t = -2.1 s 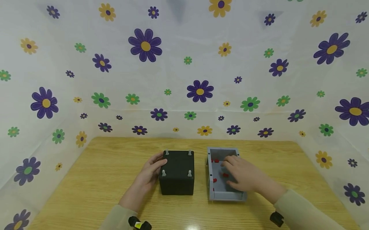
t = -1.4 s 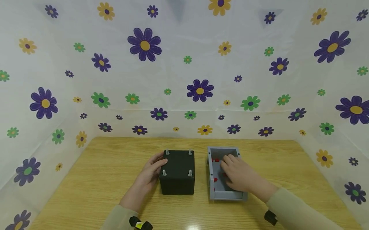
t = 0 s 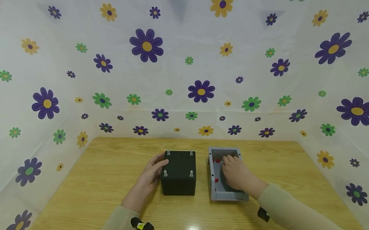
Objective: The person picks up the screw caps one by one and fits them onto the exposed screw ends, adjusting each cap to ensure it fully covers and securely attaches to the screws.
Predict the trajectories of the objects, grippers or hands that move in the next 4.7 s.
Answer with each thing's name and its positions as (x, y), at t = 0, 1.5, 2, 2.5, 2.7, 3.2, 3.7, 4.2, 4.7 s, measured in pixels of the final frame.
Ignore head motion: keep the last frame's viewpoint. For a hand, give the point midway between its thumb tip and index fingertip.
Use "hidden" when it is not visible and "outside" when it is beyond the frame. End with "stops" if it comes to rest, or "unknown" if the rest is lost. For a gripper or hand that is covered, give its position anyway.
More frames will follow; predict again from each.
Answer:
right hand: (217, 167) (214, 168) (213, 167) (212, 165) (212, 163) (210, 161) (210, 157) (206, 155) (204, 154)

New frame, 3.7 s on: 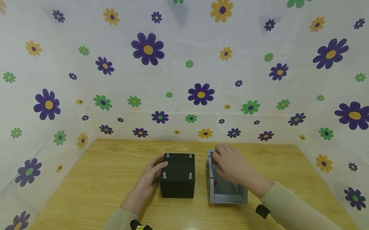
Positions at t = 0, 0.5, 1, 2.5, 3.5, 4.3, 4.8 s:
small red screw cap: hidden hidden (210, 160) (200, 153) (194, 151) stops
right hand: (209, 159) (205, 157) (203, 156) (193, 152) (187, 149) (184, 150) (184, 151)

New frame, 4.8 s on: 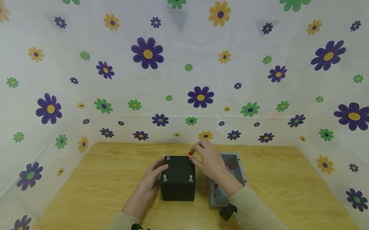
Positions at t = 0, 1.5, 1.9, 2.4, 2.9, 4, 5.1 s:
right hand: (184, 153) (184, 154) (185, 153) (186, 155) (189, 158) (199, 165) (205, 169)

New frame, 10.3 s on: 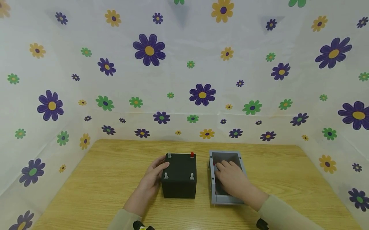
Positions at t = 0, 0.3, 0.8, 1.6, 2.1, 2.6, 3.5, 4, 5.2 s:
right hand: (211, 173) (212, 173) (212, 172) (213, 170) (212, 170) (209, 170) (207, 169) (205, 169) (199, 169)

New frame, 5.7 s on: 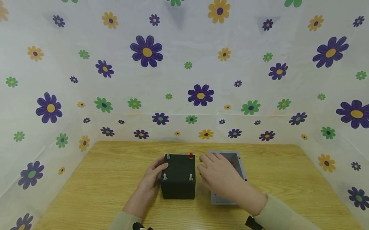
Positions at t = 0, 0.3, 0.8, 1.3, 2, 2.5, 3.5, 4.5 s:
right hand: (196, 168) (193, 167) (192, 167) (189, 169) (185, 171) (183, 171) (185, 169) (186, 171)

